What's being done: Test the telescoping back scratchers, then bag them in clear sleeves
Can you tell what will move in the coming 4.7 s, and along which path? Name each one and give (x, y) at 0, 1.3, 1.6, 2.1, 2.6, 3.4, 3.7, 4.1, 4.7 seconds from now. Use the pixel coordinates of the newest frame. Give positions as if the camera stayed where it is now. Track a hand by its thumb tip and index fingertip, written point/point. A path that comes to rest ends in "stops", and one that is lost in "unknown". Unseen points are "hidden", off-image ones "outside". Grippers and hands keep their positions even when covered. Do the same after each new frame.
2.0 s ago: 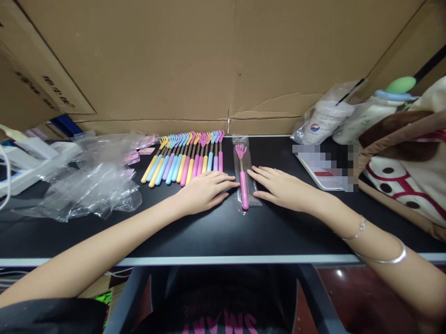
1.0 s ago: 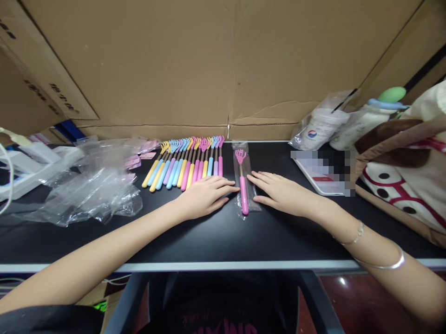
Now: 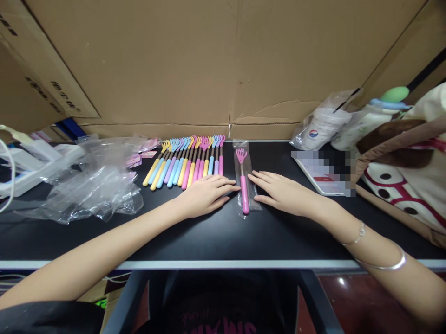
pink back scratcher in clear sleeve: (243, 176) (242, 174) (244, 173) (241, 167) (240, 166) (240, 164) (238, 160) stops
right hand: (253, 197)/(247, 177) (242, 195)/(239, 173) (242, 194)/(240, 171) (242, 188)/(239, 165) (241, 186)/(236, 164) (241, 180)/(235, 160) (238, 172)/(233, 156) (238, 168)/(233, 156) (256, 189)/(247, 170)

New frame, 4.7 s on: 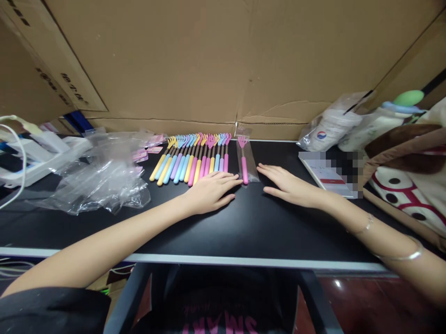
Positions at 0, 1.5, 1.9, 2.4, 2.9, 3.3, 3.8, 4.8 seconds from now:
clear plastic sleeve: hidden hidden (91, 177) (124, 163) (178, 142) (229, 179) (233, 174) (231, 172)
left hand: (235, 195)/(242, 182) (133, 196)/(140, 179) (116, 197)/(111, 186) unknown
right hand: (262, 189)/(253, 169) (267, 197)/(259, 177) (267, 197)/(259, 178) (269, 198)/(259, 179) (270, 199)/(258, 180) (271, 199)/(260, 181) (261, 205)/(245, 196) (242, 188)/(244, 183)

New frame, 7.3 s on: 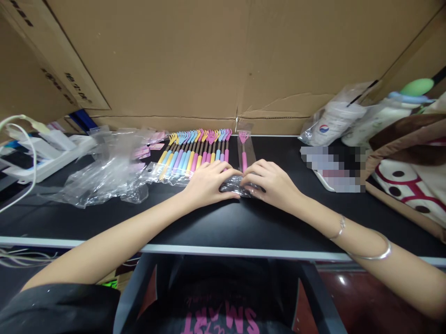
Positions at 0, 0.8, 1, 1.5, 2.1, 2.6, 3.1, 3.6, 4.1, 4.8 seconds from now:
clear plastic sleeve: (206, 181) (207, 183) (206, 183) (207, 184) (207, 183) (208, 183) (208, 182) (200, 162) stops
pink telescoping back scratcher: (226, 150) (226, 150) (226, 150) (226, 150) (226, 150) (226, 150) (226, 150) (226, 150) (228, 150) (240, 147)
left hand: (242, 197)/(239, 176) (243, 191)/(240, 177) (243, 190)/(240, 176) (244, 195)/(242, 178) (244, 194)/(240, 178) (244, 192)/(242, 179) (241, 189)/(239, 179) (226, 165)/(223, 157) stops
right hand: (246, 185)/(244, 186) (246, 180)/(248, 183) (247, 179)/(249, 181) (249, 179)/(249, 180) (244, 184)/(244, 182) (247, 178)/(248, 181) (247, 178)/(248, 178) (245, 172)/(242, 169) (223, 156)/(228, 157) (239, 153)/(239, 151)

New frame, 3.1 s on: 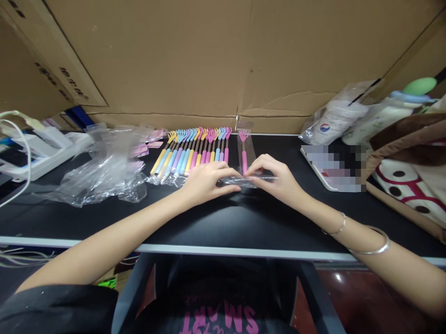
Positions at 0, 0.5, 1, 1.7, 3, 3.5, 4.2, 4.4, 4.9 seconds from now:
clear plastic sleeve: (208, 181) (200, 161) (200, 160) (200, 161) (208, 177) (208, 172) stops
pink telescoping back scratcher: (226, 148) (226, 148) (227, 149) (240, 146) (286, 148) (287, 164) (285, 181) stops
left hand: (241, 188)/(239, 178) (225, 164)/(222, 156) (223, 165)/(220, 157) (222, 165)/(219, 156) (232, 181)/(234, 168) (229, 176)/(228, 165) stops
right hand: (247, 178)/(248, 177) (245, 171)/(242, 168) (222, 154)/(228, 156) (239, 152)/(238, 150) (286, 148)/(282, 156) (279, 169)/(277, 166) (279, 182)/(275, 191) stops

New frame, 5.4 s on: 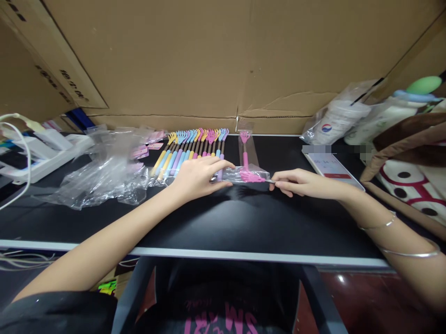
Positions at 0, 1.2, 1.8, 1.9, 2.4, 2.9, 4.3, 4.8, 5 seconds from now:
clear plastic sleeve: (209, 175) (204, 176) (208, 175) (207, 175) (207, 174) (207, 173) (210, 176) (217, 174) (226, 167)
pink telescoping back scratcher: (280, 182) (266, 190) (268, 185) (267, 186) (264, 184) (260, 181) (243, 177) (243, 174) (256, 168)
left hand: (230, 183)/(230, 168) (240, 192)/(243, 176) (234, 189)/(239, 169) (235, 189)/(239, 172) (232, 184)/(235, 173) (226, 179)/(230, 171) (233, 184)/(238, 172) (233, 187)/(239, 165) (222, 180)/(228, 155)
right hand: (274, 185)/(271, 192) (260, 189)/(258, 194) (262, 187)/(263, 192) (261, 187)/(262, 192) (262, 192)/(264, 190) (274, 188)/(271, 183) (265, 183)/(267, 181) (271, 179)/(271, 176) (282, 171)/(283, 170)

